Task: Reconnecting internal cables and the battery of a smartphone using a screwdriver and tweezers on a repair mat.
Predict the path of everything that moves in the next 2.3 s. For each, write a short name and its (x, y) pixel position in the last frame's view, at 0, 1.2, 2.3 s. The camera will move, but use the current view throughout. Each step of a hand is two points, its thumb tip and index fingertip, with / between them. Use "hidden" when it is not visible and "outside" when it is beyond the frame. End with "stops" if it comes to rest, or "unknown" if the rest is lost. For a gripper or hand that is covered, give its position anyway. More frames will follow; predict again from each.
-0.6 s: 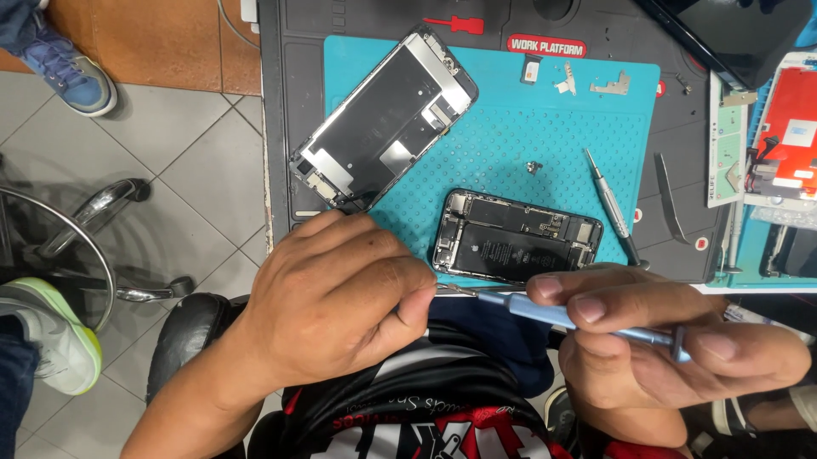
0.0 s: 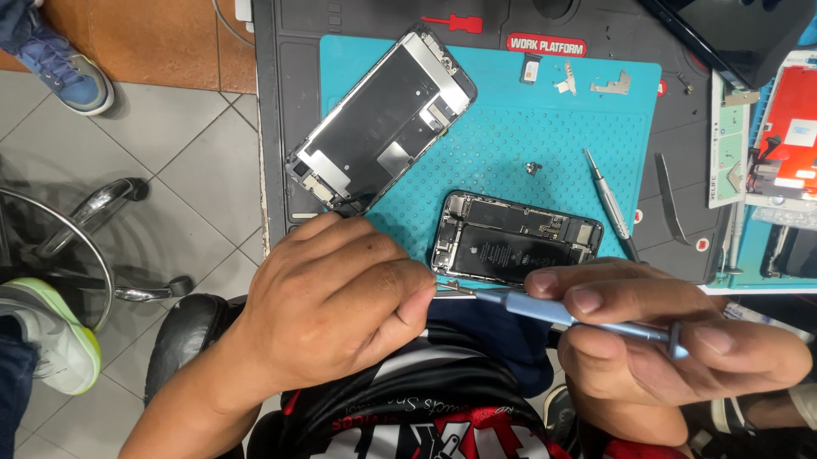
light blue precision screwdriver: (567, 315) (534, 241) (565, 307)
left hand: (420, 261)/(400, 293) (437, 277)/(413, 264) (455, 295)/(446, 252)
right hand: (589, 356)/(699, 341) (625, 261)/(531, 214) (693, 323)/(590, 297)

